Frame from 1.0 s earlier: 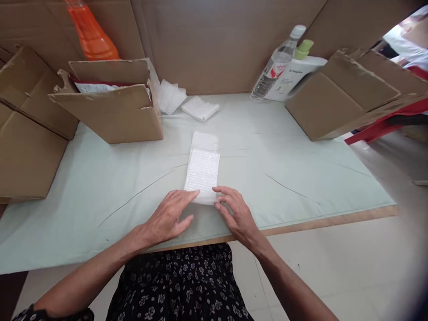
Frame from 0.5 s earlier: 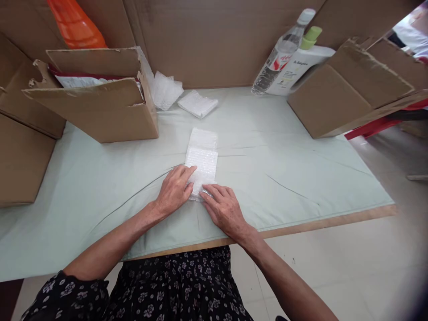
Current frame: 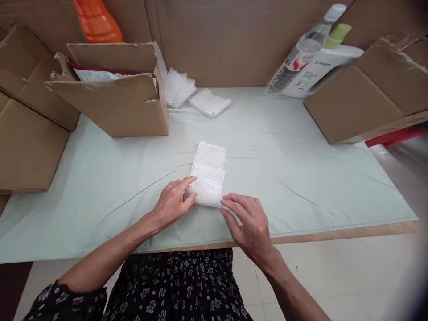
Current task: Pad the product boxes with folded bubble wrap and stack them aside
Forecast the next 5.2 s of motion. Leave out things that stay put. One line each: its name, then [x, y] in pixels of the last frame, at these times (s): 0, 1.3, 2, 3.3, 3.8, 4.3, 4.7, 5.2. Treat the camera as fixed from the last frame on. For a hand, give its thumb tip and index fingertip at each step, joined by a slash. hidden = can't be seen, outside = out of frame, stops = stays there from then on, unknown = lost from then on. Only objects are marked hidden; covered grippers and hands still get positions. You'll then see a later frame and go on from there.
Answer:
bubble wrap sheet: [209, 176] [189, 215] [190, 204] [164, 129] [129, 137] [197, 162] stops
cardboard box with maroon and yellow snack bags: [115, 94] [115, 94] [115, 94] [134, 157] [126, 156] [164, 154] [217, 158] [200, 165]
left hand: [192, 193]/[197, 179] [189, 215]/[184, 186] [162, 197]/[167, 173] [98, 186]/[97, 186] [98, 186]/[90, 181] [114, 182]/[97, 160] [168, 174]/[162, 149] [169, 185]/[165, 165]
right hand: [220, 205]/[214, 199] [205, 212]/[206, 192] [197, 205]/[199, 204] [171, 135]/[170, 124] [148, 151]/[141, 155] [201, 193]/[209, 168] [230, 190]/[239, 187] [232, 204]/[259, 154]

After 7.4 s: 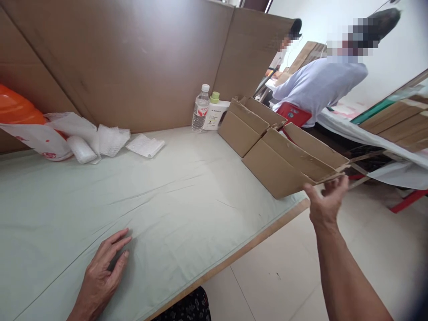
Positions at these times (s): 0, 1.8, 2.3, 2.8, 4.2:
left hand: [126, 251]/[132, 239] [126, 245]/[134, 233] outside unknown

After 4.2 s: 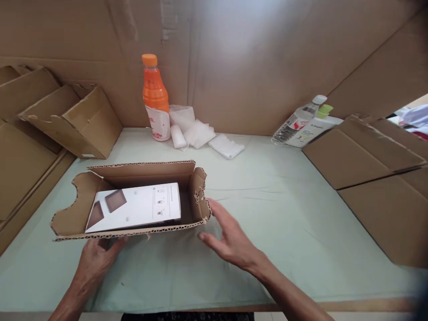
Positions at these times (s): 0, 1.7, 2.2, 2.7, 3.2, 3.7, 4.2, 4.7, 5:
cardboard box with white product carton: [134, 203] [162, 160] stops
bubble wrap sheet: [226, 146] [320, 230] [211, 228] [216, 208] [209, 218] [206, 225] [199, 227] [191, 225] [195, 246]
left hand: [128, 231]/[121, 225] [219, 267]/[219, 271] [196, 279]/[187, 245] [212, 231]/[197, 208] [198, 267]/[209, 256] [196, 280]/[204, 259] [191, 287]/[198, 263] [188, 269]/[187, 247] [172, 297]/[161, 260]

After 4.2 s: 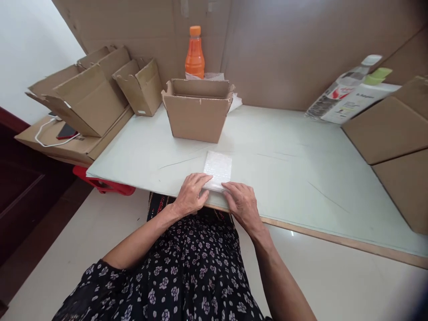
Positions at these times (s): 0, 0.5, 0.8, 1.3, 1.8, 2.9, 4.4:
cardboard box with white product carton: [197, 111] [197, 111] [197, 111] [197, 111] [197, 111] [207, 138] [202, 138]
bubble wrap sheet: [217, 171] [210, 170] [211, 184] [205, 194] [213, 203] [260, 100] [230, 123]
left hand: [206, 189]/[213, 177] [206, 181]/[207, 168] [194, 185]/[188, 169] [206, 201]/[204, 182] [207, 214]/[215, 208] [192, 146]/[201, 149] [193, 148]/[202, 144]
right hand: [225, 190]/[219, 185] [221, 186]/[216, 178] [221, 189]/[217, 183] [218, 203]/[219, 191] [221, 205]/[223, 186] [273, 90]/[279, 82] [225, 105]/[227, 105]

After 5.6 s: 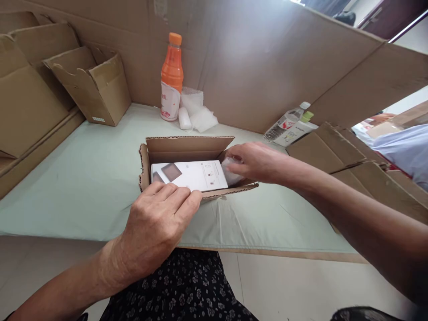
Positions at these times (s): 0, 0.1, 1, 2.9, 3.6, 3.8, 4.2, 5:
cardboard box with white product carton: [193, 169] [193, 168] [201, 171] hidden hidden [278, 136] stops
cardboard box with red snack packets: [92, 86] [92, 86] [92, 86] [92, 86] [92, 86] [103, 79] [113, 89] [159, 153]
left hand: [189, 197]/[199, 194] [189, 198]/[198, 195] [154, 216]/[141, 193] [246, 199]/[253, 194] [171, 143]/[177, 133] [110, 82]/[97, 60] [106, 92]/[109, 92] [139, 172]/[129, 160]
right hand: [235, 164]/[234, 167] [239, 167]/[242, 172] [249, 192]/[249, 182] unknown

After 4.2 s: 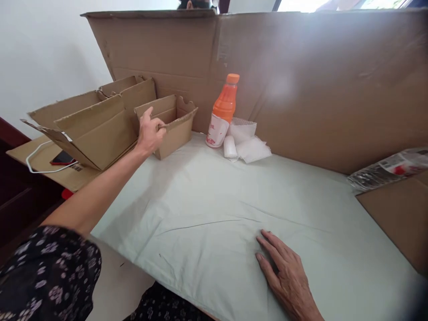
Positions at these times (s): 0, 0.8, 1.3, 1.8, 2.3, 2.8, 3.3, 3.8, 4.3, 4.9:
cardboard box with red snack packets: [169, 126] [196, 185] [206, 192] [184, 179] [193, 174] [226, 165] [235, 169] stops
rolled bubble wrap strip: [230, 147] [230, 147] [230, 146] [294, 211] [289, 212] [289, 212] [309, 235] [261, 281] [232, 265] [266, 262]
left hand: [163, 129]/[165, 129] [174, 204]/[168, 187] [178, 199]/[172, 197] [176, 198]/[170, 193] [187, 197]/[178, 186] [205, 188]/[199, 182] [226, 223]/[218, 189] [258, 277]/[251, 265] [224, 267]/[226, 244] [250, 261]/[236, 241]
right hand: [259, 253]/[256, 237] [224, 230]/[223, 208] [226, 153]/[229, 155] [331, 213]/[324, 211] [242, 228]/[244, 198] [296, 217]/[294, 201] [350, 251]/[328, 256] [330, 264]/[306, 259] [254, 254]/[245, 239] [294, 272]/[288, 258]

